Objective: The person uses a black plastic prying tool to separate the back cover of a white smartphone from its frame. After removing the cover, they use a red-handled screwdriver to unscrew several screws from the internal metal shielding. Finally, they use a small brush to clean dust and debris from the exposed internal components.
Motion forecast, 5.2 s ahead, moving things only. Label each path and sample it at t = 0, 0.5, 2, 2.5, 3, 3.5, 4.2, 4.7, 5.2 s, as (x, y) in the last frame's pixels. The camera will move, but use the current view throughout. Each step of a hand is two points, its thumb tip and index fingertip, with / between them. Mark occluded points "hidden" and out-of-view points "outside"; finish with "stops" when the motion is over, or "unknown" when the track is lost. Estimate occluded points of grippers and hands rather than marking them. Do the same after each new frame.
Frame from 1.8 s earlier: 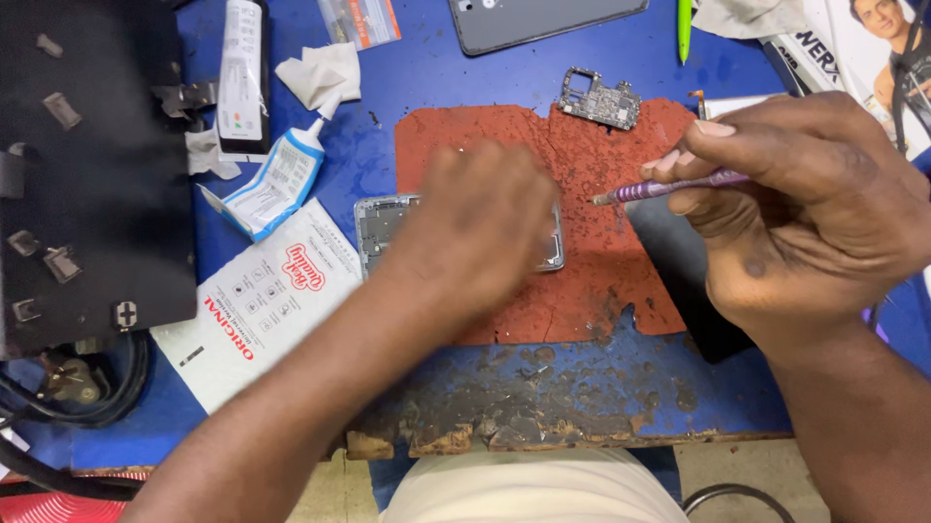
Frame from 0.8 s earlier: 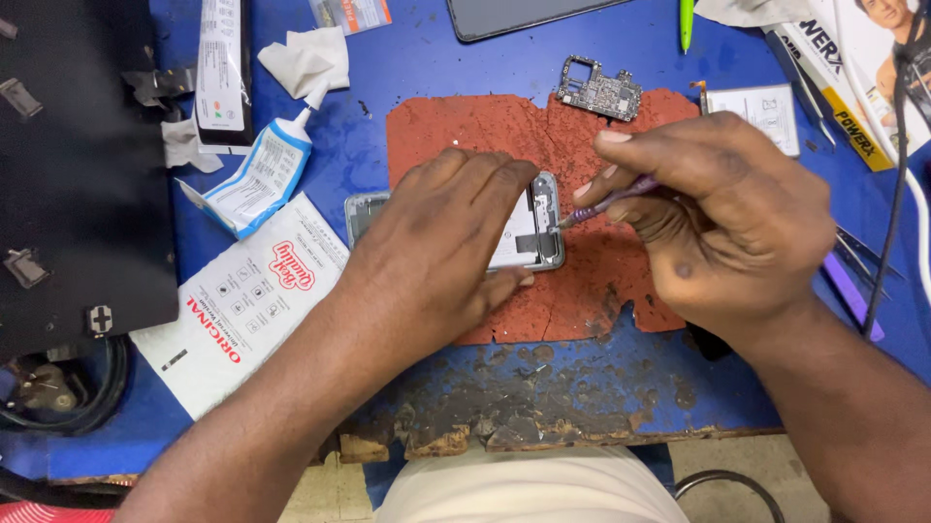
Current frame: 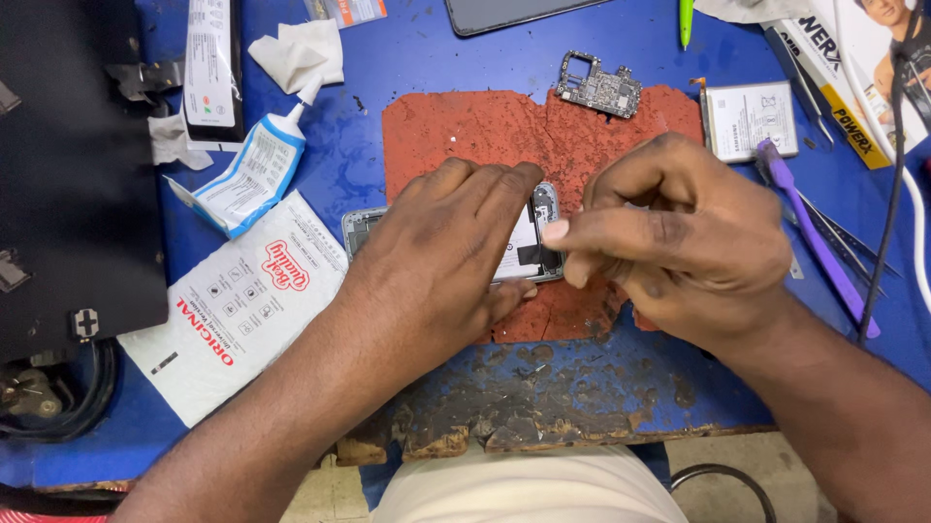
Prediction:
purple precision screwdriver: hidden hidden (572, 228) (574, 231) (575, 234) (646, 217) (626, 194) (606, 198) (588, 202)
left hand: (530, 298)/(533, 171) (526, 300)/(529, 173) (526, 298)/(537, 174) (525, 301)/(539, 178) (530, 297)/(536, 177) (537, 238)/(546, 213) (484, 176)/(486, 161) (556, 244)/(567, 223) (557, 234)/(549, 204)
right hand: (585, 226)/(560, 225) (592, 222)/(559, 234) (597, 231)/(567, 213) (614, 226)/(565, 213) (612, 222)/(562, 205) (632, 199)/(639, 162) (614, 188)/(598, 143) (582, 208)/(563, 200) (583, 200)/(559, 204)

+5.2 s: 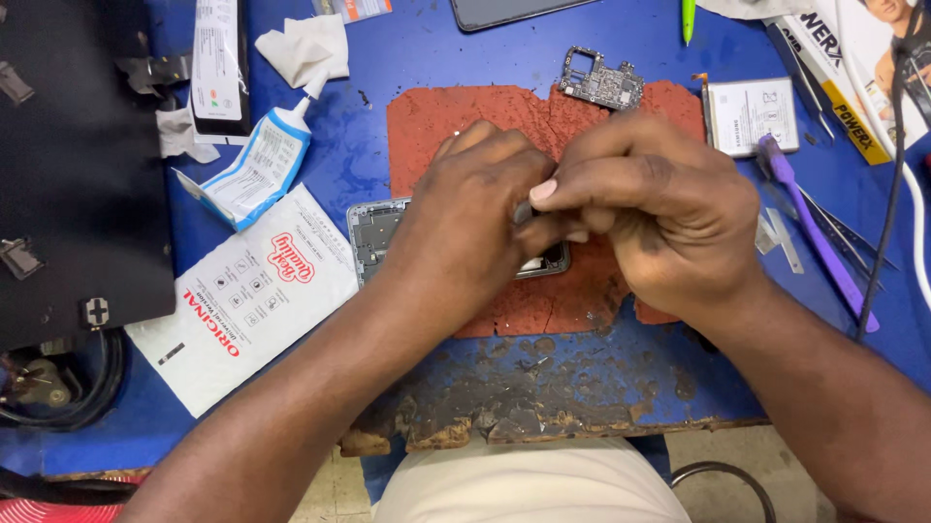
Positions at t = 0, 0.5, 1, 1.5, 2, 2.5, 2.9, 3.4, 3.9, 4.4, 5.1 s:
purple precision screwdriver: (586, 189) (569, 193) (579, 191) (575, 201) (576, 206) (647, 173) (619, 153) (572, 177) (561, 193) (556, 197) (564, 192)
opened smartphone with exposed battery: (457, 240) (455, 240) (455, 239) (455, 240) (458, 239) (462, 239) (462, 239) (458, 241) (456, 259) stops
left hand: (556, 222)/(548, 192) (512, 233)/(529, 199) (512, 231)/(528, 201) (514, 233)/(530, 203) (517, 232)/(532, 201) (536, 205)/(539, 183) (487, 158)/(495, 145) (548, 289)/(539, 187) (547, 309)/(532, 198) (556, 310)/(538, 193) (559, 313)/(543, 185)
right hand: (581, 187)/(557, 190) (607, 191)/(568, 171) (607, 182)/(564, 157) (591, 181)/(557, 155) (591, 194)/(564, 164) (642, 153)/(636, 102) (624, 135)/(604, 89) (551, 187)/(557, 144) (570, 179)/(556, 164) (600, 178)/(559, 161) (598, 171)/(565, 153)

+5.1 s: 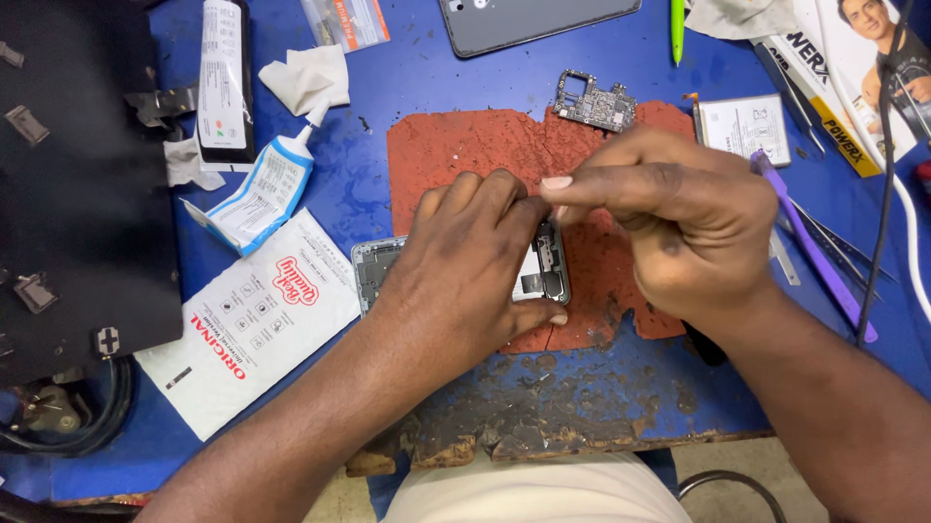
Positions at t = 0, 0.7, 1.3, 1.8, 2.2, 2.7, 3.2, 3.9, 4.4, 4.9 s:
purple precision screwdriver: (560, 212) (592, 202) (611, 198) (607, 180) (562, 213) (550, 203) (568, 188) hidden hidden hidden
left hand: (559, 329)/(541, 203) (518, 235)/(522, 194) (529, 232)/(535, 198) (486, 183)/(492, 172) (533, 224)/(539, 200) (550, 227)/(542, 213) (542, 227)/(540, 192) (510, 247)/(527, 176) (515, 257)/(530, 167) (510, 260)/(529, 168)
right hand: (593, 190)/(560, 175) (596, 195)/(565, 165) (621, 190)/(595, 151) (596, 178)/(582, 123) (574, 204)/(549, 169) (564, 173)/(543, 172) (555, 190)/(540, 170) (542, 198)/(535, 191) (554, 186)/(530, 202) (551, 199)/(531, 204)

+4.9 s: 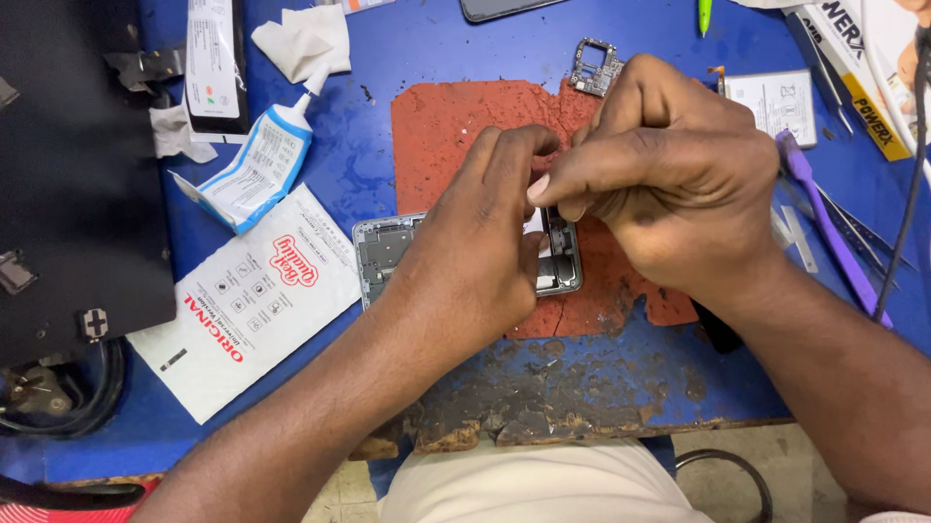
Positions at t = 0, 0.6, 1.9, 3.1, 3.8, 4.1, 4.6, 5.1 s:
purple precision screwdriver: hidden hidden (580, 175) (574, 188) (573, 187) (583, 183) (618, 179) (704, 156)
left hand: (524, 239)/(549, 140) (527, 243)/(551, 144) (568, 200)/(559, 175) (521, 219)/(515, 202) (523, 219)/(514, 201) (522, 215)/(516, 199) (541, 216)/(539, 191) (474, 145)/(487, 131)
right hand: (571, 174)/(554, 178) (590, 160)/(564, 174) (588, 171)/(560, 163) (599, 182)/(555, 148) (590, 168)/(556, 134) (593, 174)/(560, 139) (634, 170)/(614, 121) (682, 149)/(718, 96)

